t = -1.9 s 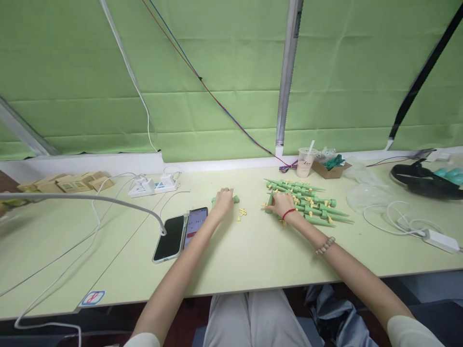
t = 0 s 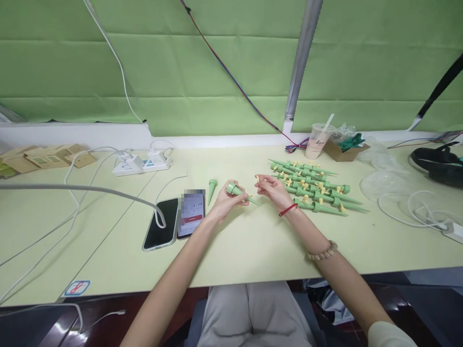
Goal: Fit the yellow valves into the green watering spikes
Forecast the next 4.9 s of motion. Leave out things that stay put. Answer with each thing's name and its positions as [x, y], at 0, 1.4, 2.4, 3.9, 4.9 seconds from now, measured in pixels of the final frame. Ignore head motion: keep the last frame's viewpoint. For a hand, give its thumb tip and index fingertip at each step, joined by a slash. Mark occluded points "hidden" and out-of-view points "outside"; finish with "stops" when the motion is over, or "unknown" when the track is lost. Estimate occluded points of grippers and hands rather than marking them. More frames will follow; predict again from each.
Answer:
green watering spike: [238, 193] [234, 197] [238, 197] [228, 192] [226, 188]
small yellow valve: [258, 179] [247, 190] [242, 201] [248, 197] [245, 187]
left hand: [249, 193]/[240, 185] [225, 181]/[239, 186] [236, 186]/[243, 185] [222, 182]/[225, 174] [235, 185]/[227, 178]
right hand: [257, 177]/[256, 179] [246, 192]/[247, 188] [241, 198]/[245, 208] [251, 189]/[248, 193] [245, 189]/[241, 186]

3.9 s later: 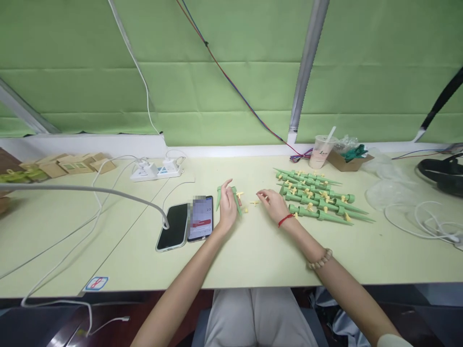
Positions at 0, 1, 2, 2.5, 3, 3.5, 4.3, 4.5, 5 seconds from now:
green watering spike: [237, 198] [235, 193] [237, 191] [242, 195] [247, 198] [247, 198] [247, 197] [247, 197] [253, 185]
small yellow valve: [255, 203] [252, 193] [258, 190] [253, 198] [252, 201] [254, 203] [255, 201] [254, 201] [265, 185]
left hand: [232, 188]/[234, 180] [244, 191]/[236, 184] [247, 193]/[239, 185] [249, 194]/[247, 192] [245, 192]/[251, 195] [245, 193]/[251, 194] [248, 197]/[252, 195] [249, 197]/[253, 195] [258, 184]/[256, 179]
right hand: [257, 195]/[254, 199] [252, 195]/[248, 193] [259, 192]/[253, 189] [254, 198]/[250, 199] [253, 197]/[257, 211] [256, 193]/[261, 213] [253, 195]/[260, 211] [252, 196]/[258, 212] [267, 184]/[261, 189]

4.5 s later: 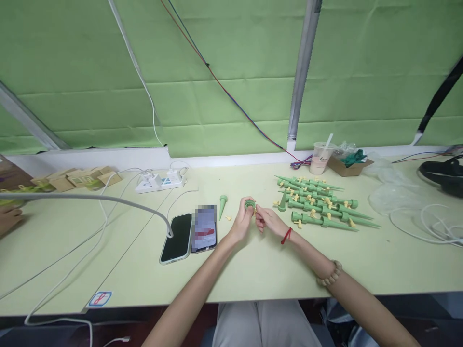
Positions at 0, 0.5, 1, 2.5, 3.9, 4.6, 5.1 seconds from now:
green watering spike: [250, 205] [255, 193] [289, 179] [286, 183] stops
green watering spike: [222, 205] [222, 205] hidden [242, 205] [249, 210] [249, 214] [248, 215]
small yellow valve: [257, 209] [267, 192] hidden hidden hidden hidden hidden
small yellow valve: [257, 213] [257, 213] [257, 213] [259, 203] [256, 206] [257, 210] [255, 209]
left hand: [252, 205]/[255, 203] [260, 192]/[258, 187] [233, 205]/[234, 199] [250, 208]/[241, 194] [258, 217]/[250, 204] [259, 222]/[252, 206] [243, 201]/[251, 206]
right hand: [255, 204]/[262, 219] [269, 191]/[264, 197] [288, 168]/[287, 169] [258, 200]/[258, 199] [258, 205]/[255, 205] [257, 210]/[255, 210] [255, 210]/[253, 209]

